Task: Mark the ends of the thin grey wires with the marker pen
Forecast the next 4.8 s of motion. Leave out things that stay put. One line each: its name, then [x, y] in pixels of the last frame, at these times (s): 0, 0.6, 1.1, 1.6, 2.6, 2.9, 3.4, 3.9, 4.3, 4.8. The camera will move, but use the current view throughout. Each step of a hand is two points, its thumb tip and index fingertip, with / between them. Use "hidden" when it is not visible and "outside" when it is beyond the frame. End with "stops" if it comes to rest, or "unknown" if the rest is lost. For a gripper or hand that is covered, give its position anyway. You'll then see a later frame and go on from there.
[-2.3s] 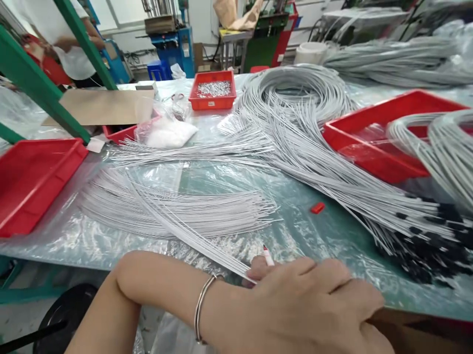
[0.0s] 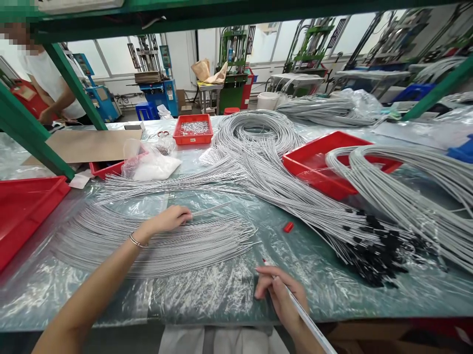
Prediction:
white marker pen with red end: [302, 312] [291, 303] [314, 329] [309, 345] [314, 339] [307, 336] [309, 338] [298, 331] [295, 325] [296, 328]
small bunch of thin grey wires: [159, 219] [168, 273] [169, 274] [164, 277] [159, 281] [159, 278] [154, 281] [154, 277] [153, 272] [155, 269]
left hand: [195, 215]/[188, 224] [222, 286]/[210, 296] [246, 278]/[235, 296] [254, 282]/[244, 299] [260, 294]/[249, 304] [258, 305]/[246, 314] [264, 302]/[250, 312] [261, 302]/[244, 312] [259, 296]/[240, 307] [261, 291]/[245, 303]
right hand: [274, 276]/[256, 271] [258, 260]/[244, 271] [289, 276]/[296, 248] [280, 286]/[297, 262] [263, 288]/[275, 320] [259, 288]/[273, 317] [260, 290]/[271, 315] [256, 282]/[269, 310] [255, 277]/[263, 305] [263, 273]/[254, 274]

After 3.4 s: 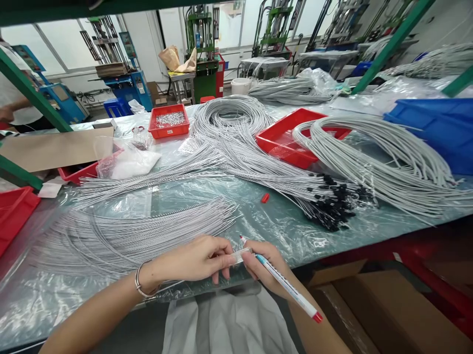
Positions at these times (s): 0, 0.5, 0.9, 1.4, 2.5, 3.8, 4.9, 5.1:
white marker pen with red end: [280, 278] [273, 276] [269, 272] [271, 275] [273, 275] [312, 276] [285, 276] [285, 277]
small bunch of thin grey wires: [142, 265] [142, 263] [140, 258] [142, 255] [142, 257] [150, 256] [160, 250] [160, 251]
right hand: [239, 252]/[251, 271] [237, 247]/[250, 267] [236, 243]/[244, 265] [242, 238]/[235, 242] [237, 248]/[246, 266] [283, 244]/[270, 240] [251, 250]/[253, 263] [251, 250]/[256, 264]

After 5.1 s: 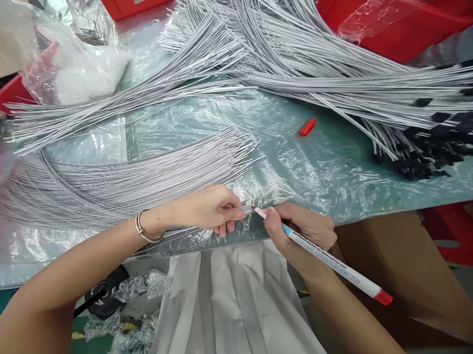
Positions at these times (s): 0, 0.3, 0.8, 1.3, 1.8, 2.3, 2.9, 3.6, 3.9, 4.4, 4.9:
white marker pen with red end: [321, 255] [320, 254] [325, 256] [332, 256] [327, 261] [322, 260] [322, 260] [345, 256] [375, 267] [325, 256] [320, 255]
small bunch of thin grey wires: [127, 217] [128, 217] [126, 218] [125, 220] [126, 223] [126, 222] [125, 223] [108, 223] [106, 222] [117, 223] [118, 222]
left hand: [251, 217]/[236, 229] [251, 217]/[237, 229] [251, 218]/[236, 229] [251, 218]/[234, 230] [250, 216]/[235, 224] [250, 216]/[233, 224] [250, 216]/[232, 223] [251, 209]/[238, 222] [257, 211]/[235, 227] [249, 209]/[232, 223] [245, 209]/[231, 223]
right hand: [267, 210]/[271, 229] [267, 210]/[268, 227] [268, 210]/[274, 233] [269, 213]/[278, 234] [270, 215]/[275, 236] [268, 214]/[273, 233] [267, 216]/[274, 236] [305, 198]/[278, 200] [340, 215]/[299, 199] [268, 214]/[271, 230] [267, 213]/[271, 230]

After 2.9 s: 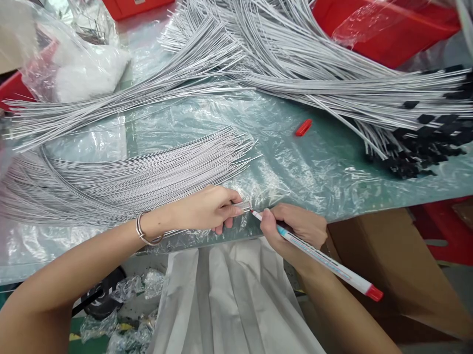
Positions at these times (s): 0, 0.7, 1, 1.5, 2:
white marker pen with red end: [316, 254] [337, 248] [363, 257] [318, 250] [314, 249]
small bunch of thin grey wires: [126, 218] [110, 217] [108, 216] [117, 217] [119, 217]
right hand: [264, 212]/[270, 232] [300, 194]/[275, 196] [332, 209]/[294, 195] [265, 210]/[268, 225] [264, 209]/[268, 226]

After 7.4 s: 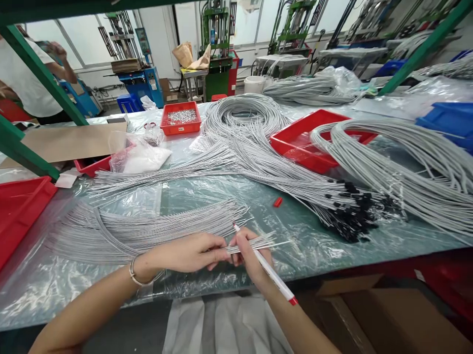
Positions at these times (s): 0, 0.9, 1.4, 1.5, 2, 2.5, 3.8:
white marker pen with red end: [264, 263] [289, 282] [295, 287] [295, 285] [295, 285] [290, 282] [286, 279]
left hand: [229, 254]/[220, 265] [237, 242]/[223, 258] [245, 256]/[230, 273] [246, 257]/[234, 277] [244, 253]/[239, 263] [248, 259]/[236, 270] [252, 260]/[240, 270]
right hand: [239, 234]/[233, 246] [269, 244]/[283, 217] [252, 254]/[250, 267] [252, 250]/[254, 275] [251, 250]/[262, 277] [250, 248]/[261, 273] [249, 247]/[260, 273]

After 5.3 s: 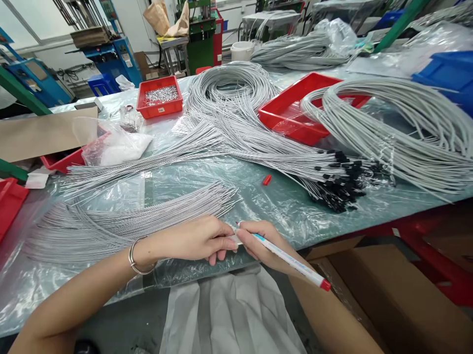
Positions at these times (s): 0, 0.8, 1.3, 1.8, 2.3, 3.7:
white marker pen with red end: [283, 256] [286, 262] [252, 272] [299, 263] [292, 260] [297, 265]
small bunch of thin grey wires: [135, 245] [139, 238] [138, 236] [149, 239] [155, 237] [153, 239]
left hand: [241, 245]/[226, 259] [235, 231]/[222, 245] [236, 227]/[223, 242] [244, 244]/[231, 251] [243, 243]/[234, 252] [242, 245]/[229, 253]
right hand: [238, 232]/[251, 252] [250, 222]/[240, 222] [242, 236]/[242, 213] [262, 233]/[261, 235] [252, 234]/[256, 247] [255, 240]/[261, 255]

